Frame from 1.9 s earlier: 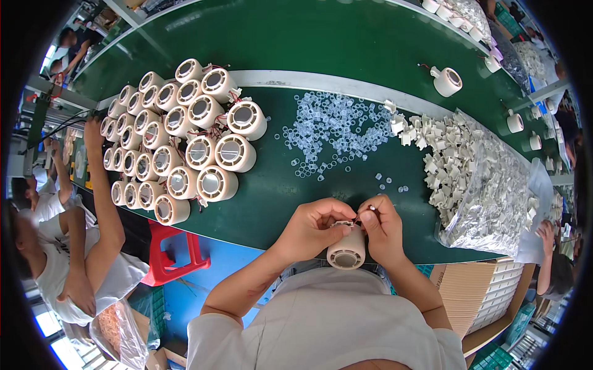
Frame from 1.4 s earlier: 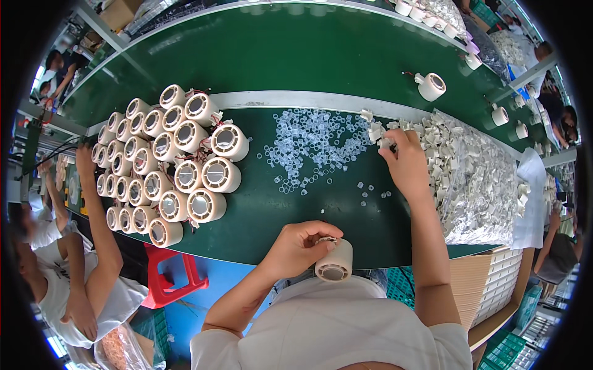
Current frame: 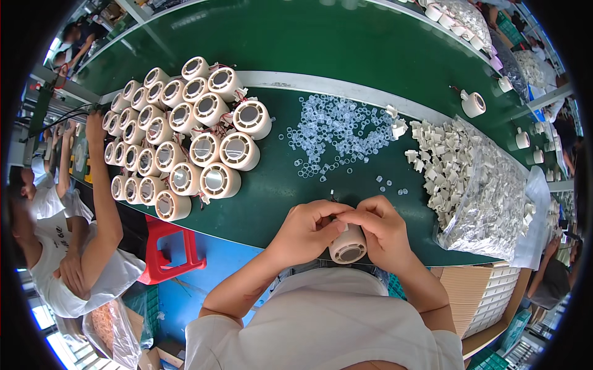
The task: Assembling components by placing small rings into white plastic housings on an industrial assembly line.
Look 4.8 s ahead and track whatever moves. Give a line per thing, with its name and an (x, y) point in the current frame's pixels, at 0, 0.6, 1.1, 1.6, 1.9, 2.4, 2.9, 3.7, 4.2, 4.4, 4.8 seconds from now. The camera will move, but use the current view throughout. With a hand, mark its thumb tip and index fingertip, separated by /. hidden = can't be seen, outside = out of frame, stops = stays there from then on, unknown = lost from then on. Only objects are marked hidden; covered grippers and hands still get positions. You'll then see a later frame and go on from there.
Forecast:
white cylindrical housing: (347, 244) (347, 248) (325, 178) (346, 206) (349, 134) (459, 91) stops
white cylindrical housing: (220, 180) (220, 180) (220, 180) (220, 180) (220, 180) (293, 226) (340, 252) (348, 248) stops
small white plastic cover: (347, 220) (342, 214) (339, 208) hidden hidden hidden hidden hidden hidden hidden hidden
small white plastic cover: hidden hidden hidden hidden hidden hidden hidden hidden (415, 172) (414, 175) (371, 213)
small translucent ring: hidden (350, 171) (345, 214) hidden hidden hidden hidden hidden hidden hidden hidden
left hand: (339, 227)/(348, 218) (322, 250)/(326, 244) (330, 212)/(333, 196) (338, 226)/(340, 211) (307, 216)/(295, 177) (306, 234)/(310, 226) (346, 252)/(350, 246) (346, 231)/(356, 221) (341, 233)/(352, 226) (341, 232)/(352, 225) (336, 229)/(349, 221)
right hand: (358, 223)/(346, 215) (358, 175)/(357, 170) (352, 221)/(355, 215) (349, 217)/(360, 193) (350, 154)/(354, 105) (367, 149)/(363, 145) (338, 219)/(337, 219) (356, 211)/(356, 207) (418, 178)/(422, 170) (416, 179)/(421, 171) (373, 215)/(376, 203)

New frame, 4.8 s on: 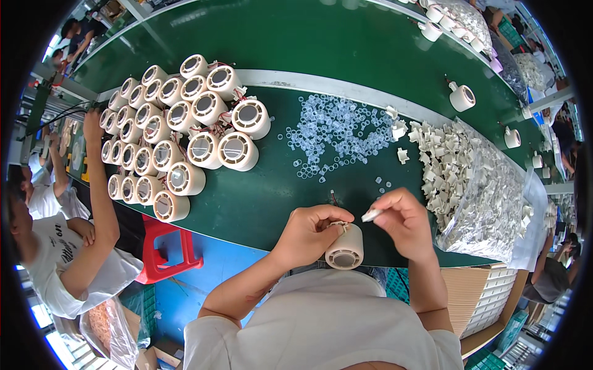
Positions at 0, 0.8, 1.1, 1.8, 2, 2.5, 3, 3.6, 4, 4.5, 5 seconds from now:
white cylindrical housing: (345, 247) (346, 248) (346, 247) (347, 244) (353, 247) (318, 186) (347, 212) (418, 66) stops
white cylindrical housing: (238, 152) (238, 152) (238, 152) (238, 152) (238, 152) (238, 152) (238, 152) (280, 220) (322, 252) (334, 250) (339, 250)
small white plastic cover: (371, 215) (340, 228) (341, 228) (324, 246) (329, 246) (341, 212) hidden hidden hidden hidden hidden
small translucent ring: hidden hidden hidden (345, 161) (345, 163) (344, 217) hidden hidden hidden hidden hidden
left hand: (335, 230)/(348, 222) (337, 217)/(351, 220) (339, 214)/(351, 218) (321, 248)/(326, 244) (329, 252)/(332, 244) (338, 218)/(336, 199) (325, 239)/(331, 215) (296, 228)/(293, 220) (317, 243)/(311, 234) (331, 227)/(336, 214) (334, 233)/(346, 226)
right hand: (372, 217)/(376, 204) (351, 228)/(344, 223) (355, 226)/(346, 223) (356, 158)/(355, 157) (356, 161)/(351, 160) (348, 224)/(351, 217) (349, 215)/(331, 184) (366, 139)/(366, 128) (322, 216)/(320, 214) (349, 220)/(348, 219) (399, 156)/(405, 146)

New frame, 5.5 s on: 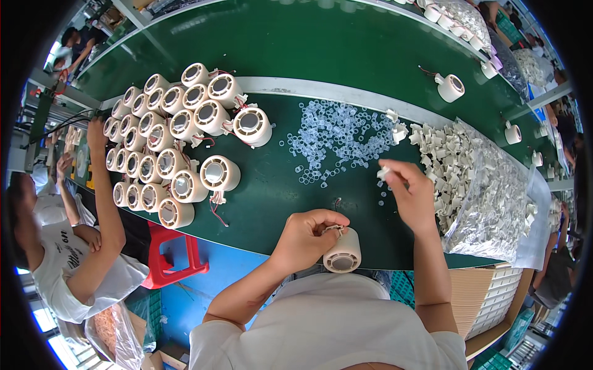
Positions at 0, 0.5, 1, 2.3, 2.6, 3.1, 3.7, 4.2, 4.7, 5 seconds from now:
white cylindrical housing: (342, 251) (344, 249) (338, 250) (334, 216) (312, 229) (423, 77) (460, 94) stops
white cylindrical housing: (220, 174) (220, 174) (220, 174) (220, 174) (220, 174) (262, 212) (342, 245) (348, 261) stops
small white plastic cover: (384, 172) (339, 228) (322, 235) hidden hidden hidden hidden hidden hidden hidden
left hand: (333, 234)/(343, 224) (334, 231)/(346, 221) (322, 241)/(330, 230) (337, 231)/(340, 215) (324, 227)/(323, 206) (300, 214)/(292, 196) (361, 270)/(370, 268) (346, 241)/(350, 233) stops
right hand: (387, 178)/(386, 165) (354, 229)/(348, 224) (359, 181)/(358, 175) (344, 236)/(345, 213) (344, 214)/(345, 171) (426, 94)/(435, 72) (339, 237)/(336, 238) (357, 223)/(356, 224) (364, 205)/(361, 201) (401, 143)/(403, 132)

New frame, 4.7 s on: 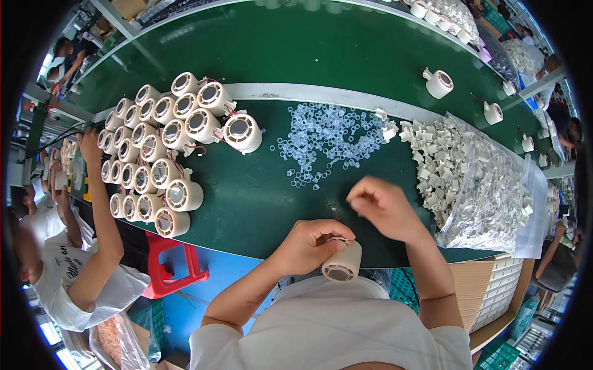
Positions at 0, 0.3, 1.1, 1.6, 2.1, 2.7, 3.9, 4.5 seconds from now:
white cylindrical housing: (341, 261) (342, 259) (347, 254) (347, 251) (343, 249) (323, 192) (414, 71) (452, 84)
white cylindrical housing: (242, 133) (242, 133) (242, 133) (242, 133) (242, 133) (242, 133) (261, 216) (344, 256)
small white plastic cover: (389, 133) (392, 133) (354, 230) (340, 234) (322, 253) (343, 222) hidden hidden
left hand: (340, 244)/(350, 238) (337, 242)/(346, 235) (334, 235)/(347, 227) (338, 234)/(348, 222) (319, 255)/(324, 243) (334, 222)/(331, 202) (282, 217)/(272, 210) (336, 232)/(331, 216)
right hand: (359, 205)/(355, 201) (394, 141)/(395, 130) (360, 232)/(360, 220) (352, 230)/(341, 223) (396, 151)/(396, 143) (351, 231)/(352, 226) (391, 91)/(394, 72) (347, 224)/(347, 219)

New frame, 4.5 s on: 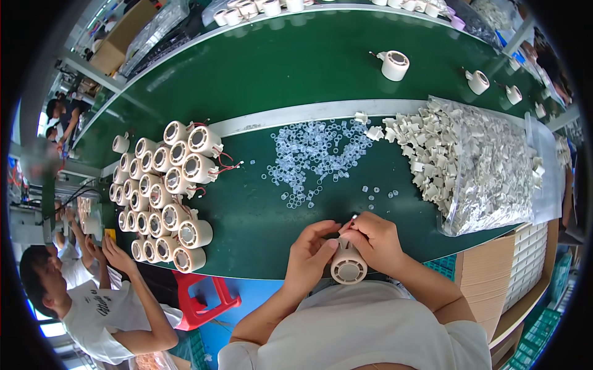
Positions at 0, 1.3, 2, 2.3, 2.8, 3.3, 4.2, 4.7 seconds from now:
white cylindrical housing: (348, 265) (351, 260) (366, 272) (343, 254) (310, 227) (273, 195) (306, 204) (272, 237)
left hand: (337, 243)/(329, 230) (343, 235)/(340, 220) (358, 255)/(364, 241) (336, 242)/(342, 231) (304, 220)/(311, 204) (272, 201)/(266, 175) (289, 203)/(290, 187) (255, 223)/(254, 214)
right hand: (347, 233)/(346, 229) (355, 229)/(358, 230) (364, 231)/(362, 238) (377, 331)/(376, 335) outside outside (424, 248)/(421, 243) (376, 248)/(370, 241)

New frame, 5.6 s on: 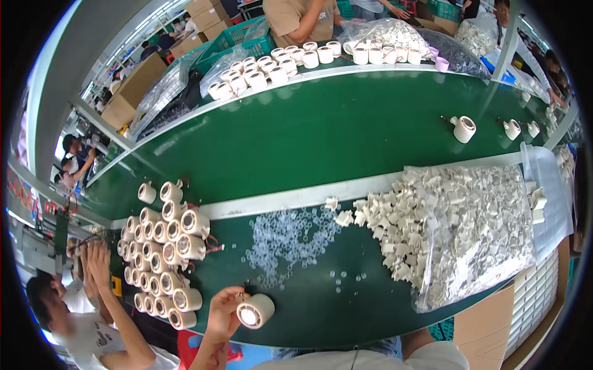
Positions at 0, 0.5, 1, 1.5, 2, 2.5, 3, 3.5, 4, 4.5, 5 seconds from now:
white cylindrical housing: (256, 311) (297, 315) (319, 316) (324, 318) (325, 318) (326, 321) (328, 322) (322, 322) (324, 321) (309, 306) (275, 286)
small white plastic cover: (344, 218) (344, 218) (344, 218) (345, 216) (348, 250) (353, 267) (314, 305) (305, 311) (301, 327) hidden hidden
small translucent ring: hidden hidden hidden hidden hidden hidden hidden hidden (306, 262) (322, 275) hidden
left hand: (240, 299)/(242, 289) (279, 308)/(280, 298) (304, 305)/(310, 296) (312, 305)/(318, 297) (310, 304)/(314, 295) (311, 306)/(316, 299) (311, 308)/(318, 299) (304, 311)/(312, 301) (301, 329)/(302, 323) (300, 325)/(298, 315) (287, 310)/(283, 295)
right hand: (371, 258)/(368, 244) (382, 331)/(379, 320) (333, 284)/(324, 276) (350, 218)/(345, 209) (353, 254)/(354, 249) (356, 270)/(358, 262) (324, 309)/(321, 297) (321, 299)/(307, 301) (315, 258)/(311, 258) (324, 276)/(320, 273) (303, 310)/(297, 300)

